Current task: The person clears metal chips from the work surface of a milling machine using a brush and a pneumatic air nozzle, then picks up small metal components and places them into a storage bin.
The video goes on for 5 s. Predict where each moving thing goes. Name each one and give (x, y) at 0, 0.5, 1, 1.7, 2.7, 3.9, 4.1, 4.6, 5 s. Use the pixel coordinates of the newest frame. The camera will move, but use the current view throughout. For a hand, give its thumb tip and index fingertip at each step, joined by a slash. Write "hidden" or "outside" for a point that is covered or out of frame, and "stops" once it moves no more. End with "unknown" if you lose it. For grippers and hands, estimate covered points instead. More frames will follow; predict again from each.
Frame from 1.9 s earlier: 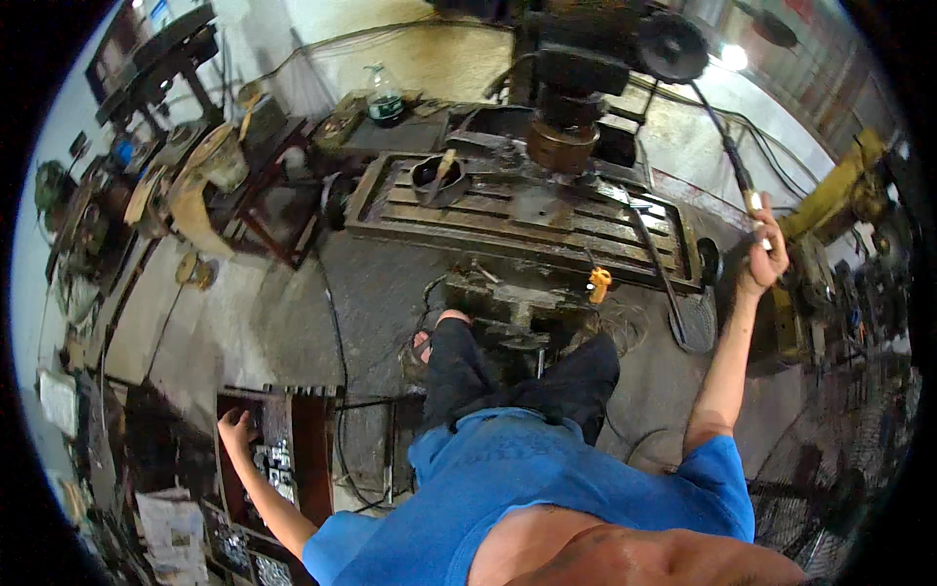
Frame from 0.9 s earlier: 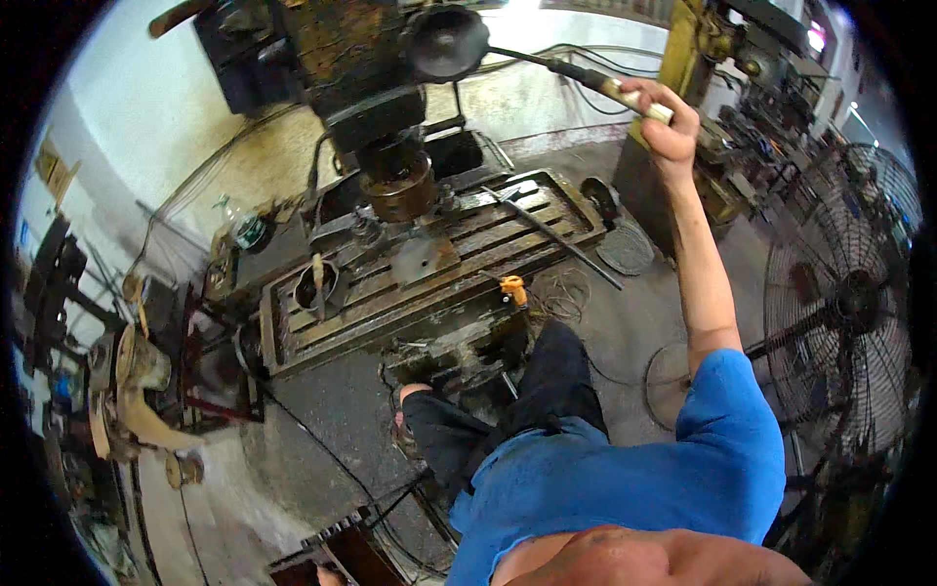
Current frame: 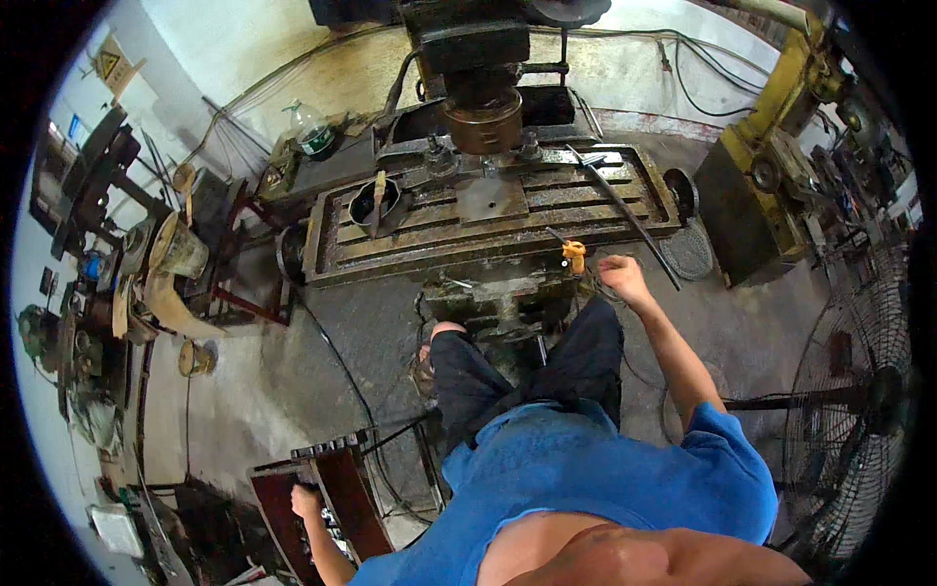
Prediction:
black feed lever with cream grip: (728, 3) (728, 3) (728, 3) hidden hidden hidden hidden hidden (701, 21)
orange air blow gun: (572, 255) (603, 231) (517, 191) (414, 395) (493, 305) (574, 256) stops
small metal block: (307, 488) (268, 471) (279, 422) (351, 387) (359, 356) (483, 189) (484, 184) (483, 175) (484, 169)
left hand: (309, 484)/(303, 487) (264, 481)/(262, 469) (276, 430)/(273, 415) (343, 387)/(343, 381) (362, 360)/(360, 349) (488, 197)/(479, 186) (484, 190)/(481, 181) (485, 179)/(472, 170) (490, 176)/(475, 176)
right hand: (603, 278)/(597, 266) (589, 263)/(582, 249) (531, 210)/(539, 203) (452, 401)/(454, 386) (528, 328)/(532, 312) (588, 268)/(585, 260) (592, 277)/(585, 266) (699, 111)/(695, 78) (814, 101)/(800, 54)

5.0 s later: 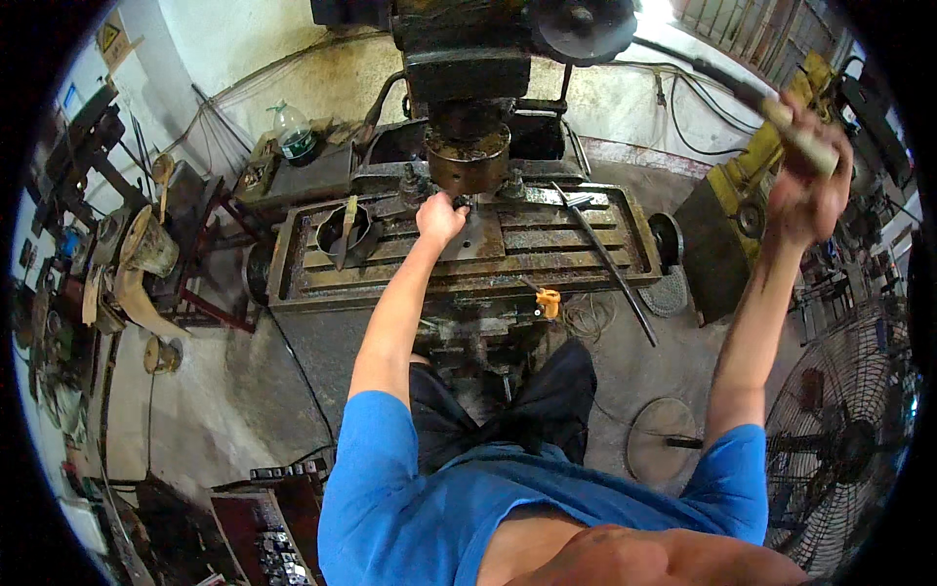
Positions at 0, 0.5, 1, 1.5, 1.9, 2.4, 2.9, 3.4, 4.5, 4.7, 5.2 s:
black feed lever with cream grip: (735, 86) (716, 117) (722, 119) (706, 132) (697, 139) (700, 144) (680, 115) (705, 123) (738, 29) (748, 29) hidden
small metal block: (460, 202) (456, 205) (459, 204) (457, 205) (401, 245) (225, 465) (263, 529) hidden hidden hidden hidden
small metal block: hidden hidden hidden hidden hidden hidden hidden hidden (229, 509) (222, 501) (194, 495)
left hand: (465, 211)/(449, 208) (462, 212)/(443, 212) (466, 210)/(446, 211) (461, 212)/(444, 210) (406, 248)/(409, 233) (228, 468)/(222, 451) (277, 530)/(264, 527) (276, 523)/(273, 522) (222, 512)/(222, 507) (213, 507)/(216, 499) (194, 503)/(192, 492)
right hand: (832, 181)/(825, 125) (781, 208)/(779, 200) (785, 204)/(783, 196) (755, 232)/(758, 226) (741, 238)/(742, 232) (731, 221)/(731, 209) (734, 202)/(724, 193) (750, 204)/(748, 178) (832, 66)/(831, 46) (691, 244)/(697, 222) (533, 315)/(534, 308)

